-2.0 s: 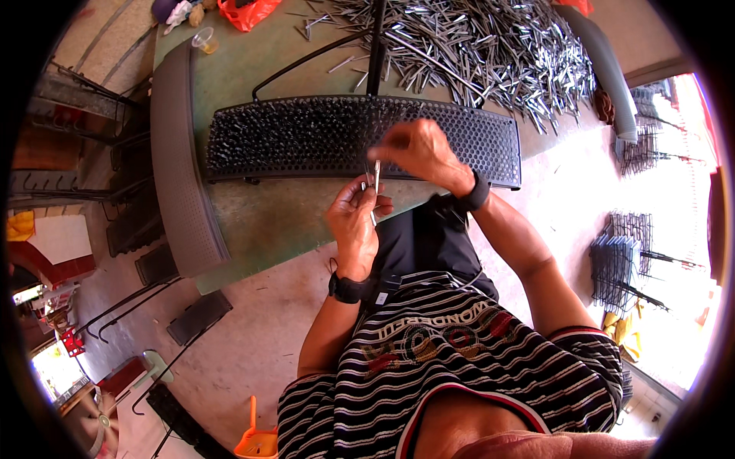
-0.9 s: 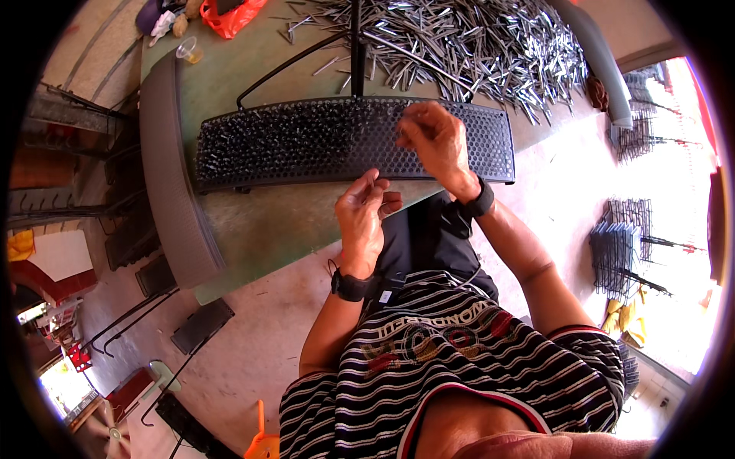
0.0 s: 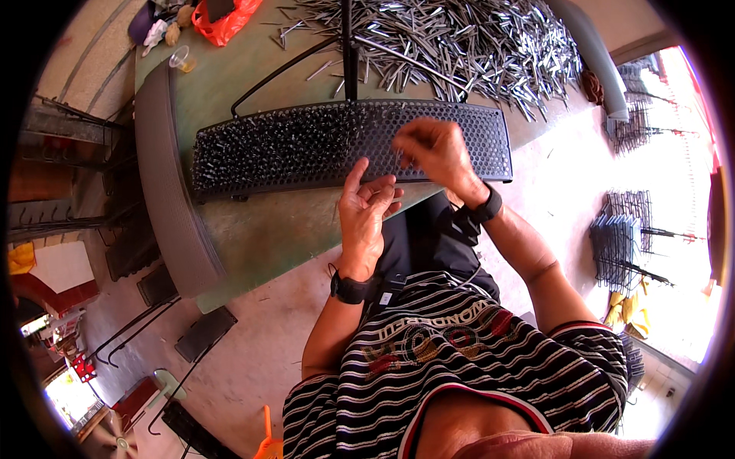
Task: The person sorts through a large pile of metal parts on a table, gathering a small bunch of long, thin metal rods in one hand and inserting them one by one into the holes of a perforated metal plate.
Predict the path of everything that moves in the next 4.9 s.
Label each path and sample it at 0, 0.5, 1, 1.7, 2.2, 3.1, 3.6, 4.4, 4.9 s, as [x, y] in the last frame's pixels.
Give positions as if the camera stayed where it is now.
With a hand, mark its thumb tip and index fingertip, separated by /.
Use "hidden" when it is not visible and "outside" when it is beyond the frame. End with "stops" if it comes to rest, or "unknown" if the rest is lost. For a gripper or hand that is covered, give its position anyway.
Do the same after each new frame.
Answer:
bunch of thin metal rods: hidden hidden hidden hidden hidden [400, 7] [396, 6] [385, 16] [383, 19]
left hand: [390, 185]/[374, 164] [393, 192]/[390, 176] [207, 123]/[202, 100] [367, 6]/outside [389, 16]/outside [387, 13]/outside [374, 12]/outside [365, 40]/[363, 20] [374, 47]/[361, 30]
right hand: [400, 142]/[399, 142] [420, 100]/[423, 95] [509, 102]/[508, 89] [441, 41]/[441, 21] [411, 62]/[423, 42] [410, 59]/[417, 46] [417, 50]/[420, 45] [402, 79]/[399, 37] [400, 75]/[398, 38]

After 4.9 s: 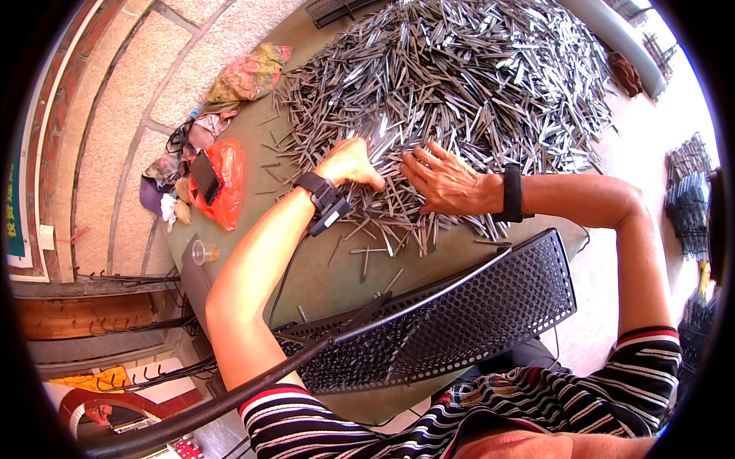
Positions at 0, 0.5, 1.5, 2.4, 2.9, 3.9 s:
bunch of thin metal rods: [374, 140] [377, 143] [342, 176] [346, 162] [253, 147] outside
left hand: [381, 190]/[358, 162] [373, 179]/[356, 160] [351, 175]/[352, 174] [372, 154]/[377, 150] [269, 130]/[273, 123] outside/[381, 456]
right hand: [425, 212]/[402, 167] [427, 202]/[405, 177] [357, 190]/[370, 188] [326, 133]/[348, 123] [472, 103]/[451, 115] [578, 293]/[541, 300]

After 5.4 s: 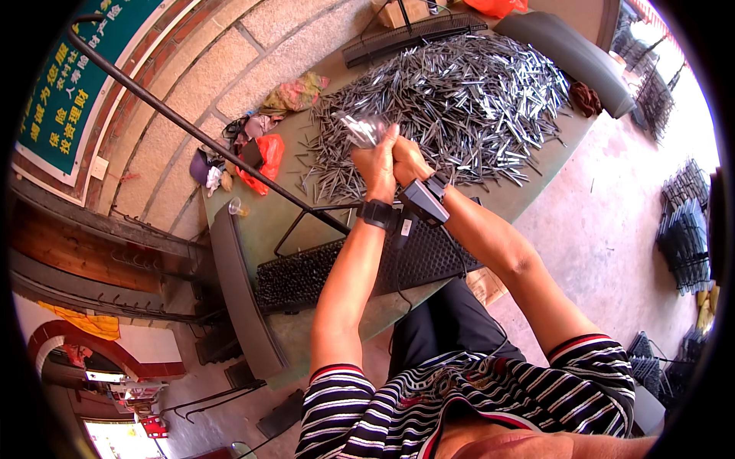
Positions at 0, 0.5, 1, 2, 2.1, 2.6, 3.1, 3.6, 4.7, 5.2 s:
bunch of thin metal rods: [366, 132] [361, 148] [373, 153] [366, 268] [371, 295] [378, 328] [353, 309] [348, 309] [352, 310] [368, 307]
thin metal rod: hidden hidden hidden hidden hidden [382, 290] [371, 249] hidden hidden hidden
left hand: [392, 126]/[380, 124] [387, 149]/[381, 146] [400, 151]/[394, 154] [390, 282]/[385, 261] [393, 310]/[389, 292] [396, 337]/[391, 322] [373, 312]/[365, 304] [368, 309]/[359, 301] [369, 311]/[365, 305] [387, 309]/[381, 305]
right hand: [375, 158]/[375, 148] [374, 155]/[378, 151] [407, 130]/[390, 144] [402, 229]/[393, 232] [397, 257]/[392, 258] [379, 273]/[383, 280] [371, 242]/[373, 234] [366, 253]/[371, 248] [367, 252]/[368, 247] [363, 289]/[367, 283]

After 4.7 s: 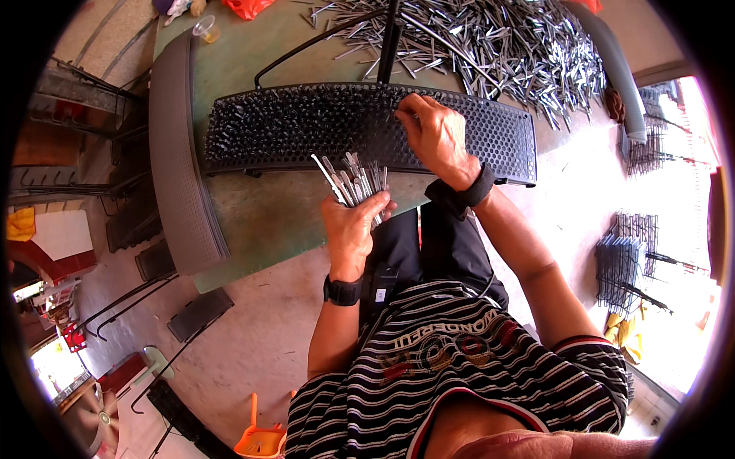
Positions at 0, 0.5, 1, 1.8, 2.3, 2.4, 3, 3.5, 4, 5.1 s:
bunch of thin metal rods: [358, 186] [377, 187] [379, 188] [369, 191] [356, 192] [352, 191] [350, 192] [348, 193] [338, 194] [343, 192]
left hand: [387, 193]/[378, 183] [404, 196]/[396, 189] [404, 202]/[397, 193] [396, 203]/[387, 197] [383, 201]/[373, 193] [380, 197]/[370, 189] [377, 198]/[371, 192] stops
right hand: [402, 113]/[406, 107] [386, 159]/[389, 153] [398, 149]/[400, 147] [413, 109]/[418, 103] [391, 120]/[398, 117] [391, 146]/[395, 147] [398, 119]/[401, 111] [379, 160]/[383, 160] [394, 121]/[396, 116] [380, 136]/[381, 132]

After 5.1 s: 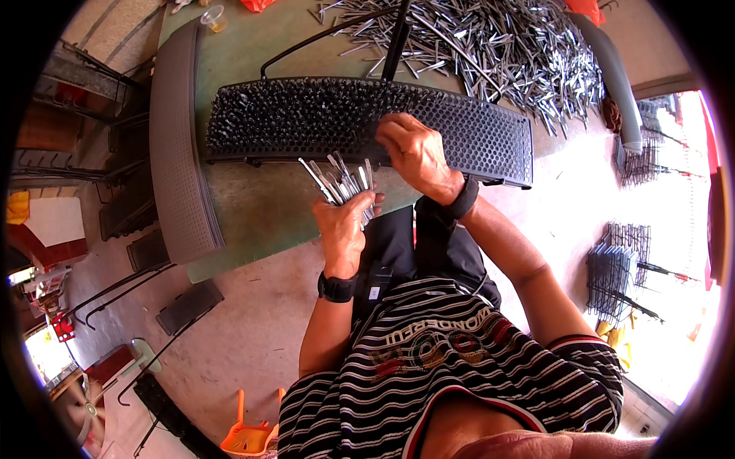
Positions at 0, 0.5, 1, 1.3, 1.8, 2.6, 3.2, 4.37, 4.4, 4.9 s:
bunch of thin metal rods: [343, 185] [345, 185] [340, 186] [342, 185] [342, 184] [361, 178] [366, 181] [381, 183] [382, 185] [368, 185]
left hand: [370, 192]/[365, 184] [373, 190]/[369, 184] [369, 187]/[363, 184] [372, 186]/[366, 182] [372, 188]/[364, 183] [392, 185]/[382, 172] [398, 193]/[388, 185] [405, 197]/[397, 186] [406, 197]/[397, 185] [396, 197]/[388, 191]
right hand: [383, 131]/[384, 127] [398, 124]/[398, 120] [391, 132]/[391, 126] [384, 149]/[386, 143] [384, 138]/[387, 128] [415, 118]/[421, 112] [402, 121]/[402, 115] [394, 144]/[394, 142] [396, 140]/[397, 141] [400, 124]/[398, 118]

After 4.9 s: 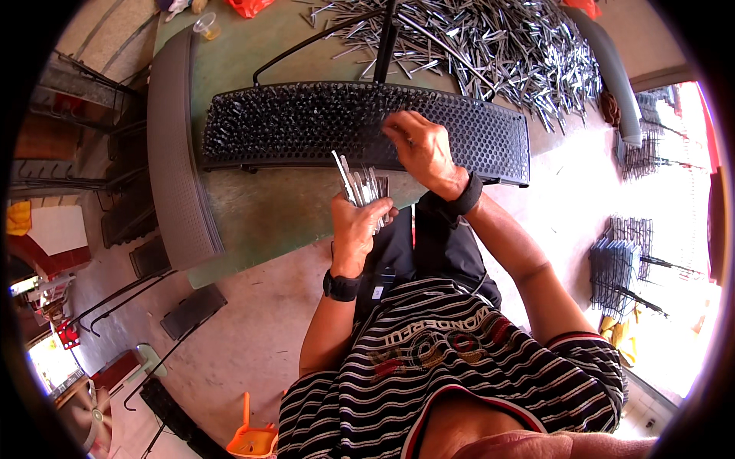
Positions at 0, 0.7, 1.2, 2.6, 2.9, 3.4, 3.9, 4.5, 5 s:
bunch of thin metal rods: [363, 188] [354, 187] [349, 188] [348, 187] [350, 184] [346, 186] [349, 185] [351, 186] [341, 191]
left hand: [391, 199]/[383, 193] [381, 194]/[374, 184] [376, 191]/[368, 181] [378, 190]/[369, 181] [382, 187]/[374, 176] [376, 192]/[368, 179] [380, 186]/[374, 178] [383, 185]/[376, 177] [374, 185]/[364, 177]
right hand: [392, 126]/[391, 121] [399, 126]/[402, 117] [384, 137]/[378, 130] [377, 135]/[376, 129] [382, 171]/[387, 171] [384, 136]/[389, 130] [387, 159]/[389, 160] [376, 164]/[380, 169] [387, 149]/[387, 155]

